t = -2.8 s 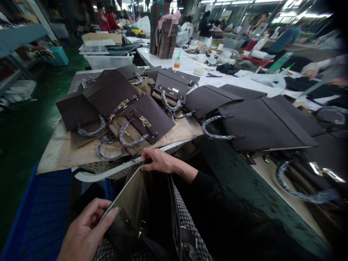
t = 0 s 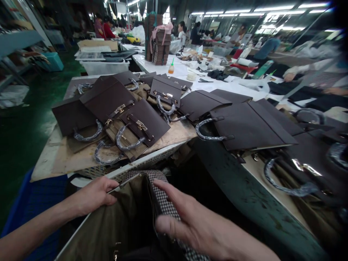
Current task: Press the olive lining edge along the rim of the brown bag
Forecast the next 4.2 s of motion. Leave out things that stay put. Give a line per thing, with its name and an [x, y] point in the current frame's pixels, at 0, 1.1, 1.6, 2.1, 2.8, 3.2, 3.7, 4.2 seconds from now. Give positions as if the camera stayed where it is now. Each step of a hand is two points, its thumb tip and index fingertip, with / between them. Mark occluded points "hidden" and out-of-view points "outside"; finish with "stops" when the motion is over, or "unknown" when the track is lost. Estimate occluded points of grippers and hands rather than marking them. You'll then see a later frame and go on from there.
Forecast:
brown leather handbag with olive lining: [122, 221] [173, 211] [175, 213] [175, 213] [174, 213] [174, 214] [173, 216] [172, 217]
left hand: [119, 200]/[121, 201] [165, 173]/[159, 175] [164, 176]/[158, 180] [164, 176]/[158, 178] [167, 174]/[160, 177] [164, 174]/[158, 176] [162, 177]/[155, 178] [163, 177]/[157, 179]
right hand: [161, 221]/[154, 180] [203, 205]/[190, 188] [207, 200]/[195, 190] [205, 199]/[194, 192] [199, 200]/[195, 201] [200, 202]/[192, 197] [208, 203]/[200, 211] [202, 204]/[195, 213]

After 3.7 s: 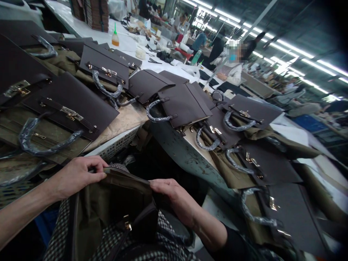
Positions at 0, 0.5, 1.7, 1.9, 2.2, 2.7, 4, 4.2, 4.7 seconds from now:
brown leather handbag with olive lining: [119, 215] [119, 215] [117, 214] [117, 214] [115, 214] [116, 212] [108, 222] [100, 234] [106, 224]
left hand: [108, 174]/[99, 178] [108, 174]/[100, 179] [112, 168]/[102, 176] [111, 169]/[102, 175] [110, 168]/[101, 175] [109, 169]/[101, 175] [64, 207]/[78, 186] [41, 226]/[73, 198] [63, 209]/[82, 192]
right hand: [151, 185]/[145, 196] [148, 187]/[144, 198] [147, 188]/[141, 198] [140, 188]/[150, 199] [128, 184]/[142, 187] [114, 176]/[123, 179] [110, 173]/[105, 176] [111, 179]/[99, 179] [115, 185]/[96, 174]

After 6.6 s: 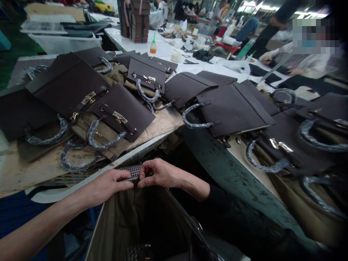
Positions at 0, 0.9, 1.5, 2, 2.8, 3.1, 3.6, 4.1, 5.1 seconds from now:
brown leather handbag with olive lining: [146, 226] [149, 227] [146, 230] [148, 232] [150, 232] [150, 231] [152, 228] [155, 227] [166, 229]
left hand: [135, 185]/[134, 189] [138, 188]/[140, 189] [133, 191]/[131, 184] [135, 190]/[131, 183] [139, 187]/[136, 187] [140, 186]/[134, 186] [140, 183]/[135, 188] [142, 184]/[142, 187] [152, 187]/[139, 189]
right hand: [139, 186]/[143, 180] [151, 185]/[142, 184] [144, 186]/[139, 179] [142, 189]/[141, 184] [143, 184]/[144, 182] [143, 184]/[145, 181] [144, 185]/[146, 175] [155, 188]/[148, 184] [155, 192]/[147, 189]

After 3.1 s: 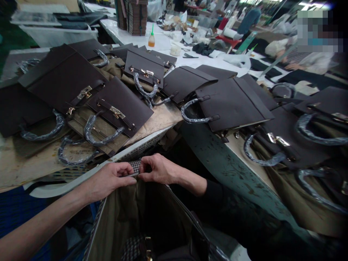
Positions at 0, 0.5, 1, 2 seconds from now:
brown leather handbag with olive lining: [148, 222] [150, 220] [153, 218] [163, 220]
left hand: [138, 180]/[132, 180] [138, 176]/[132, 182] [140, 178]/[140, 180] [149, 180]/[137, 182]
right hand: [141, 178]/[143, 175] [142, 179]/[144, 169] [152, 181]/[146, 178] [153, 185]/[144, 183]

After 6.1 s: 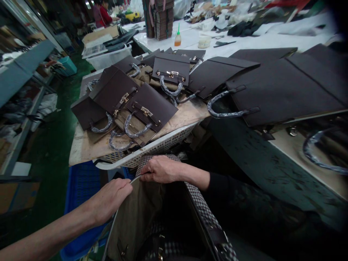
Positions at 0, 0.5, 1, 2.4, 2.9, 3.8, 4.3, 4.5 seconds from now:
brown leather handbag with olive lining: [159, 223] [161, 224] [163, 215] [185, 229] [191, 232] [196, 236] [190, 225] [190, 222]
left hand: [133, 186]/[128, 200] [96, 253]/[108, 250] unknown
right hand: [142, 179]/[143, 180] [145, 182]/[145, 180] [164, 175]/[169, 178] [227, 223]/[238, 237] [232, 212]/[234, 220] [224, 212]/[216, 198] [202, 191]/[203, 189] [202, 189]/[202, 179]

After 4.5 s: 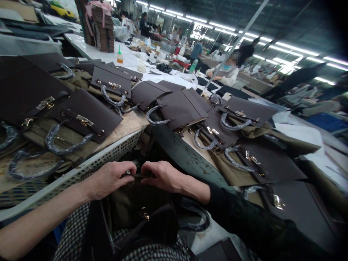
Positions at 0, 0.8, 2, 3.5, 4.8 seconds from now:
brown leather handbag with olive lining: [135, 219] [135, 217] [135, 220] [135, 219] [124, 192]
left hand: [134, 177]/[136, 177] [133, 176]/[134, 176] [134, 178]/[131, 181] [119, 180]/[122, 179] [85, 205]/[91, 188]
right hand: [144, 183]/[143, 175] [145, 175]/[145, 174] [142, 180]/[142, 178] [141, 190]/[136, 191] [124, 188]/[123, 178]

